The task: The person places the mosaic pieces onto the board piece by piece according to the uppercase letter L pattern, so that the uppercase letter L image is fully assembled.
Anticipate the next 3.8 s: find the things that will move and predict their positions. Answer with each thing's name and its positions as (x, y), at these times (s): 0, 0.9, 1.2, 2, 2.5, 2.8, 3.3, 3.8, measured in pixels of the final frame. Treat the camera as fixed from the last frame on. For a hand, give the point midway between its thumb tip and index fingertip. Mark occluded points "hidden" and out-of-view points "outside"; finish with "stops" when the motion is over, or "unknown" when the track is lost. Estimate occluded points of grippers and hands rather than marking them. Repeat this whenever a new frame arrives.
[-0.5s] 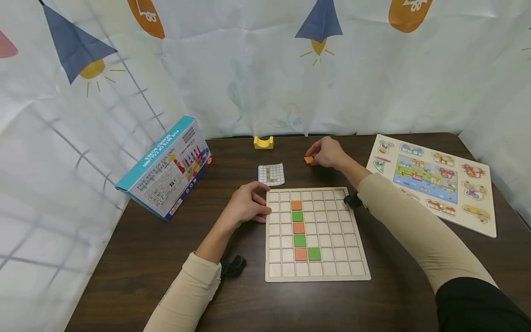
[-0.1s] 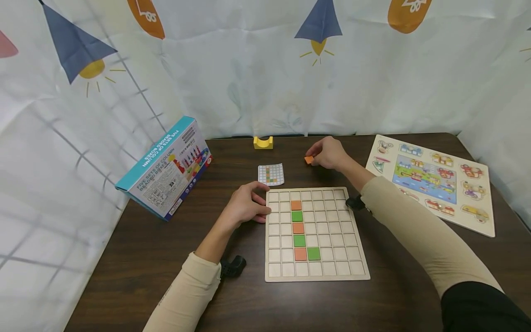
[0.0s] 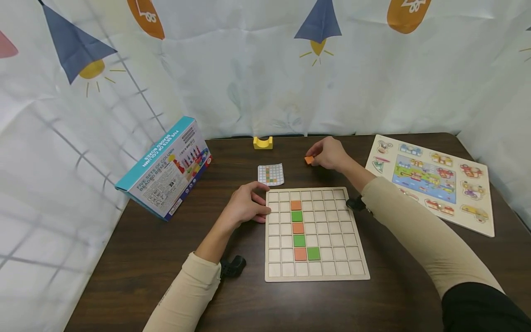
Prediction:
orange square mosaic tile: (309, 160) (315, 167) (318, 174) (322, 200) (327, 218) (326, 228) (328, 238) (327, 247)
right hand: (304, 160) (309, 168) (311, 175) (315, 203) (320, 222) (320, 232) (322, 243) (322, 252)

